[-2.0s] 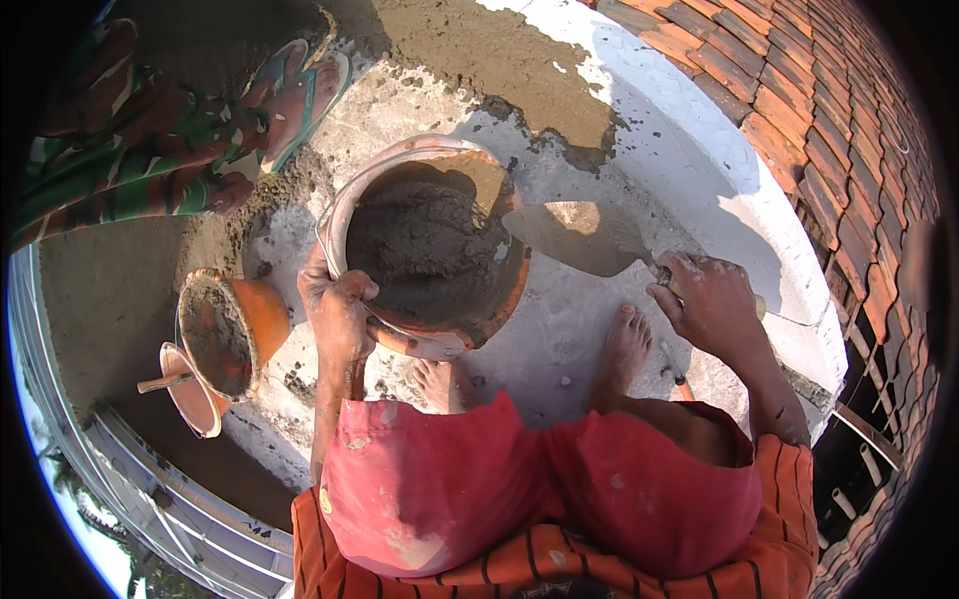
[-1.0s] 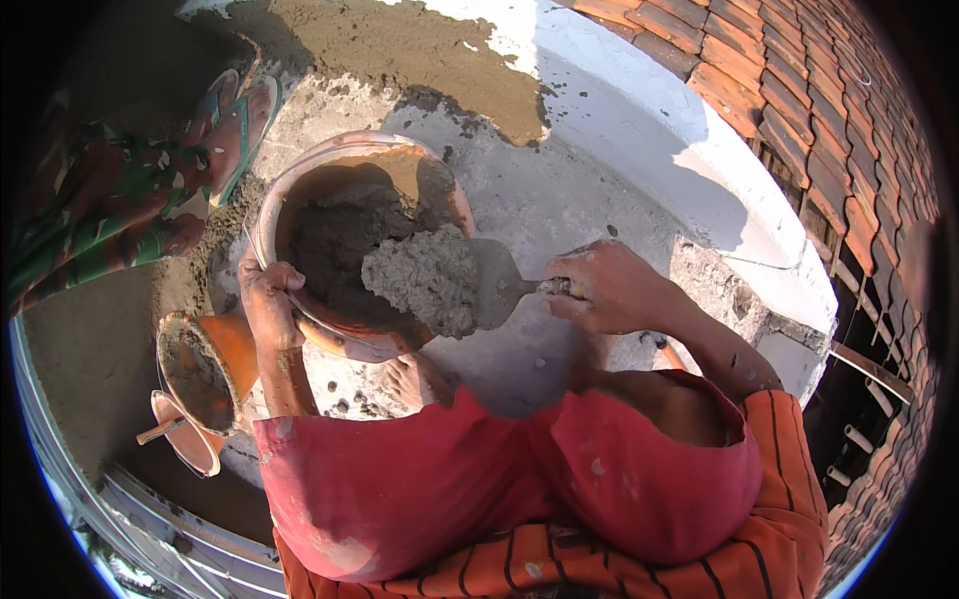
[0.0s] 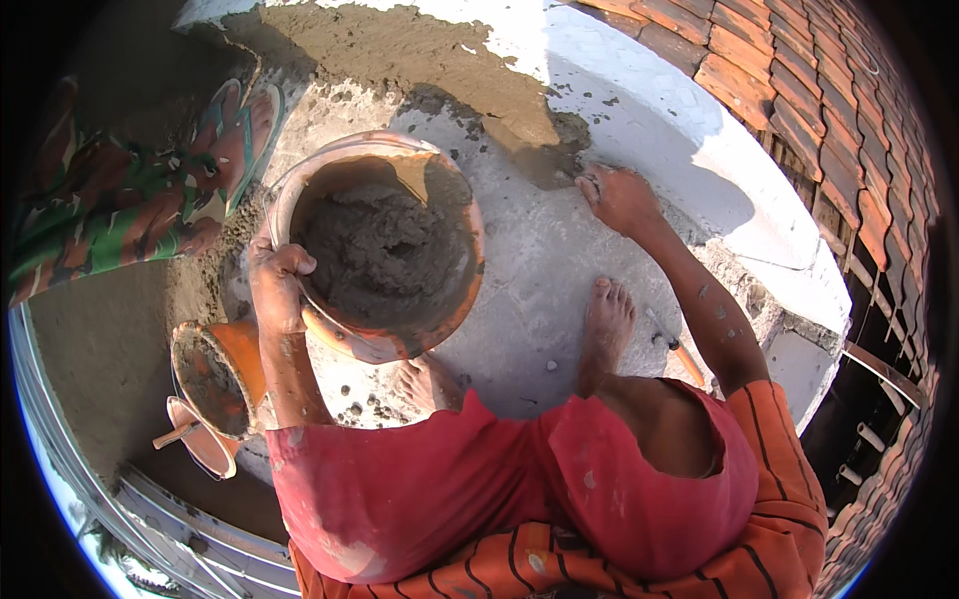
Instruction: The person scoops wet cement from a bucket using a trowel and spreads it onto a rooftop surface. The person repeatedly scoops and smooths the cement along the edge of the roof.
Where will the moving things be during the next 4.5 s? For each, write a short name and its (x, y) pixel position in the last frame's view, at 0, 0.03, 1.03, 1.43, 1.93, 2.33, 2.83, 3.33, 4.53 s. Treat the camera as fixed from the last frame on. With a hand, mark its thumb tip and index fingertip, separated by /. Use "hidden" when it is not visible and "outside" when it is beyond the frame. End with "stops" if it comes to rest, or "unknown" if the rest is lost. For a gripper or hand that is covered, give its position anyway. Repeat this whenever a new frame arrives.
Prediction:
orange bucket of wet cement: (376, 246) (377, 246) (364, 242) (398, 244) (388, 237) (380, 239) (407, 236) (396, 231) (395, 230)
metal trowel with wooden handle: (545, 162) (546, 162) (705, 154) (567, 214) (579, 213) (576, 221) (519, 202) (475, 209) (561, 155)
left hand: (299, 255)/(293, 202) (299, 253)/(292, 201) (274, 244)/(271, 197) (340, 233)/(349, 164) (315, 232)/(315, 171) (307, 231)/(310, 172) (365, 221)/(375, 160) (338, 215)/(346, 149) (332, 213)/(340, 161)
right hand: (586, 181)/(594, 177) (591, 183)/(599, 179) (715, 220)/(713, 242) (630, 240)/(643, 223) (615, 241)/(620, 241) (622, 245)/(631, 253) (563, 230)/(581, 225) (536, 242)/(537, 225) (609, 185)/(615, 176)

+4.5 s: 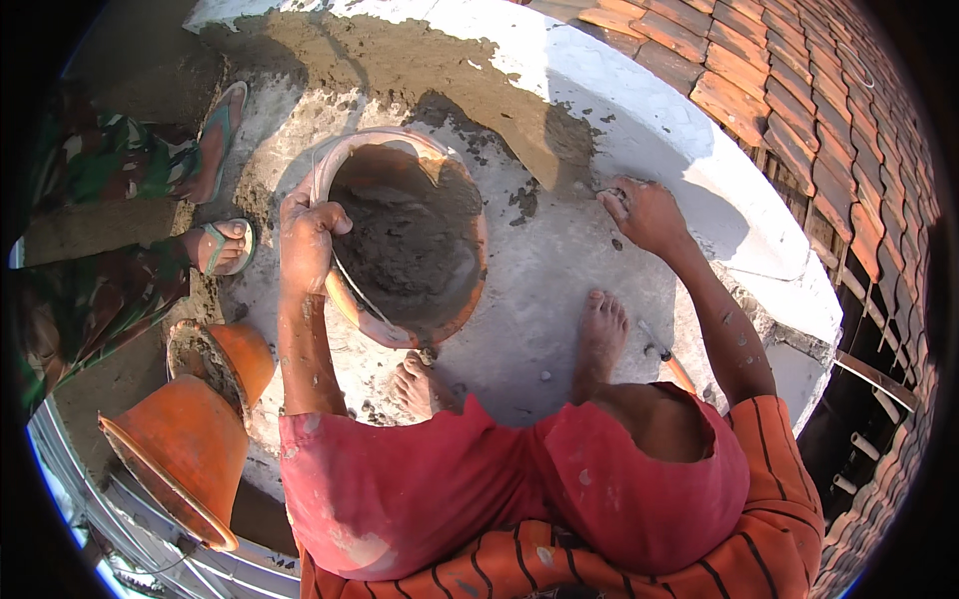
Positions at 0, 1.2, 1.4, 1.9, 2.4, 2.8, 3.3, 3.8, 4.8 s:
orange bucket of wet cement: (399, 237) (402, 235) (407, 241) (396, 231) (391, 224) (366, 237) (392, 235) (393, 236) (399, 248)
metal trowel with wooden handle: (560, 169) (582, 224) (491, 239) (464, 245) (465, 361) (684, 206) (512, 130) (614, 163) (517, 208)
left hand: (338, 217)/(347, 167) (351, 202)/(367, 150) (384, 208)/(402, 158) (340, 206)/(350, 151) (320, 206)/(329, 154) (288, 217)/(286, 211) (328, 217)/(338, 169) (322, 212)/(332, 155) (382, 215)/(402, 160)
right hand: (606, 199)/(612, 191) (647, 263)/(660, 247) (541, 265)/(552, 249) (527, 270)/(530, 249) (567, 305)/(557, 286) (719, 268)/(721, 278) (561, 167)/(570, 159) (667, 227)/(680, 204) (582, 238)/(588, 215)

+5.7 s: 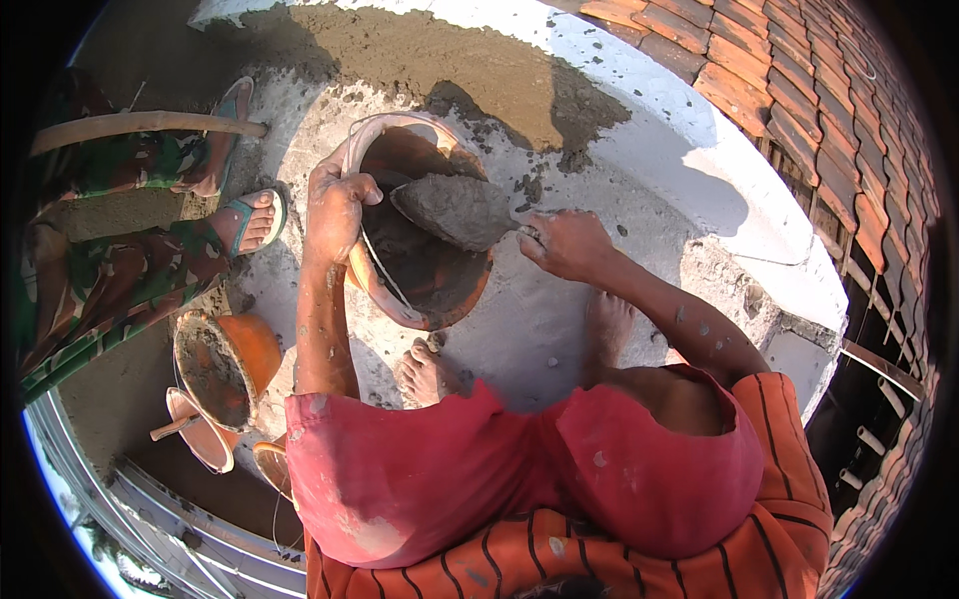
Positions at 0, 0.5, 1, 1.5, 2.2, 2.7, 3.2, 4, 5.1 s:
orange bucket of wet cement: (415, 225) (400, 221) (392, 220) (387, 221) (393, 221) (422, 227) (414, 221) (399, 223) (392, 222)
metal trowel with wooden handle: (472, 214) (594, 231) (577, 218) (598, 190) (619, 190) (506, 173) (458, 237) (579, 260) (657, 180)
left hand: (367, 191)/(383, 133) (328, 196)/(338, 172) (314, 187)/(318, 181) (306, 197)/(311, 188) (321, 193)/(321, 173) (398, 190)/(418, 143) (376, 181)/(395, 133) (332, 190)/(338, 172) (317, 192)/(320, 175)
right hand: (529, 246)/(531, 226) (662, 258)/(666, 267) (623, 240)/(631, 232) (637, 222)/(646, 210) (683, 245)/(682, 251) (565, 203)/(564, 191) (513, 259)/(520, 244) (675, 269)/(678, 273) (701, 229)/(711, 217)

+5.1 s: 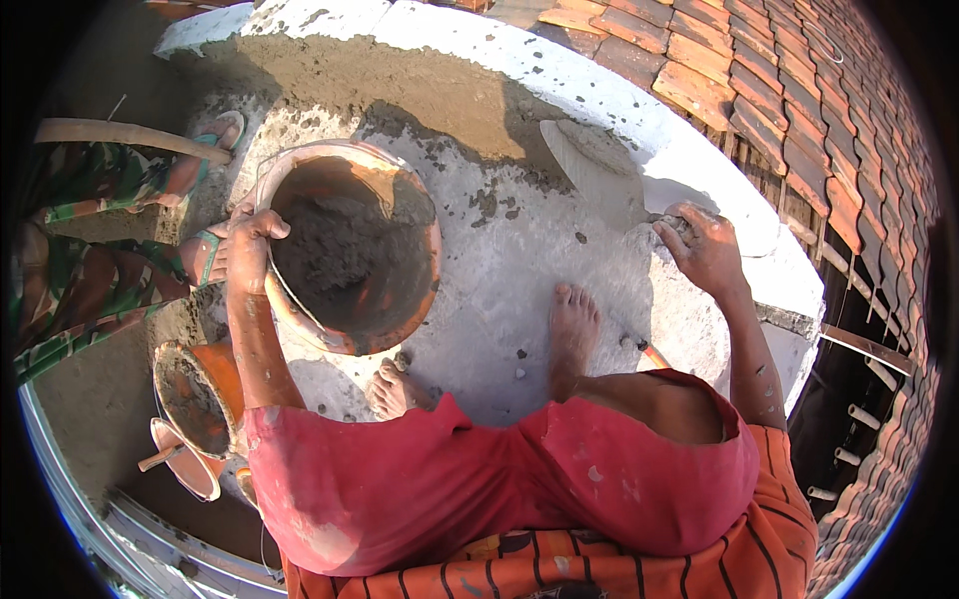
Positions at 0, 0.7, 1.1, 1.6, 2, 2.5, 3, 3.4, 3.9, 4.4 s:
metal trowel with wooden handle: (608, 183) (666, 128) (484, 159) (584, 168) (618, 214) (621, 218) (553, 195) (613, 189) (561, 340) (591, 236)
left hand: (272, 222)/(275, 205) (268, 225)/(270, 212) (275, 223)/(280, 207) (266, 227)/(268, 228) (263, 230)/(264, 206) (251, 233)/(252, 223) (257, 233)/(261, 210) (260, 229)/(259, 235) (258, 227)/(261, 201) (260, 225)/(260, 219)
right hand: (658, 228)/(668, 215) (723, 203)/(718, 212) (555, 196)/(566, 189) (630, 215)/(641, 202) (677, 265)/(689, 246) (664, 257)/(672, 257) (602, 220)/(610, 213) (666, 229)/(679, 218) (634, 313)/(641, 308) (641, 280)/(647, 266)

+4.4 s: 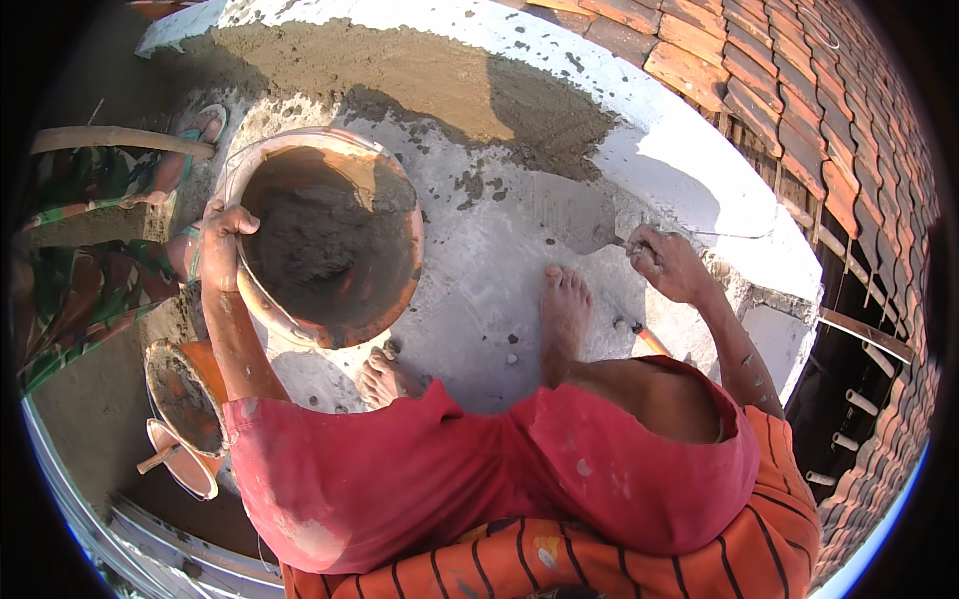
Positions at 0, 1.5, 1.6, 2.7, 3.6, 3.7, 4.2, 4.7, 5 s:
orange bucket of wet cement: (322, 237) (316, 240) (315, 241) (350, 248) (344, 234) (336, 234) (308, 235) (328, 237) (323, 238)
metal trowel with wooden handle: (581, 217) (603, 174) (608, 172) (410, 171) (462, 269) (488, 329) (690, 246) (567, 195) (613, 200)
left hand: (241, 218)/(242, 212) (234, 228)/(239, 202) (234, 229)/(239, 206) (336, 210)/(354, 161) (285, 207)/(295, 164) (263, 213)/(270, 191) (227, 225)/(230, 200) (250, 218)/(252, 196) (247, 218)/(248, 206)
right hand: (634, 262)/(640, 247) (663, 215)/(670, 202) (666, 216)/(673, 202) (482, 196)/(472, 178) (535, 298)/(534, 274) (567, 331)/(563, 314) (738, 279)/(740, 286) (613, 221)/(615, 210) (659, 236)/(666, 228)

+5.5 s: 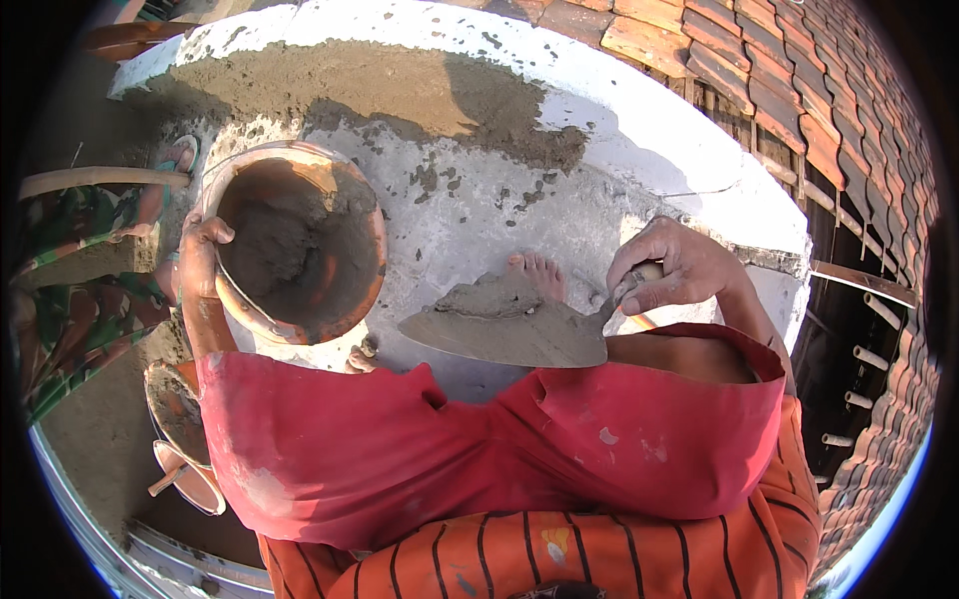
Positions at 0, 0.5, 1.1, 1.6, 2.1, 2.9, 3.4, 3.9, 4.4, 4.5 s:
orange bucket of wet cement: (292, 241) (330, 240) (372, 226) (391, 215) (366, 222) (372, 216) (378, 216) (378, 212) (402, 214) (414, 221)
metal trowel with wooden handle: (539, 332) (558, 200) (495, 184) (419, 261) (496, 300) (538, 218) (603, 200) (570, 358) (590, 239) (525, 217)
left hand: (219, 229)/(219, 215) (272, 246)/(277, 179) (360, 210)/(393, 148) (353, 219)/(365, 145) (284, 212)/(293, 208) (291, 198)/(296, 199) (305, 187)/(313, 152) (304, 170)/(306, 183) (347, 171)/(370, 125) (384, 173)/(410, 128)
right hand: (627, 298)/(623, 283) (643, 240)/(650, 232) (535, 235)/(545, 219) (478, 288)/(479, 272) (570, 314)/(569, 295) (587, 239)/(590, 230) (646, 228)/(652, 219) (652, 333)/(651, 317) (654, 268)/(664, 259) (594, 248)/(600, 234)

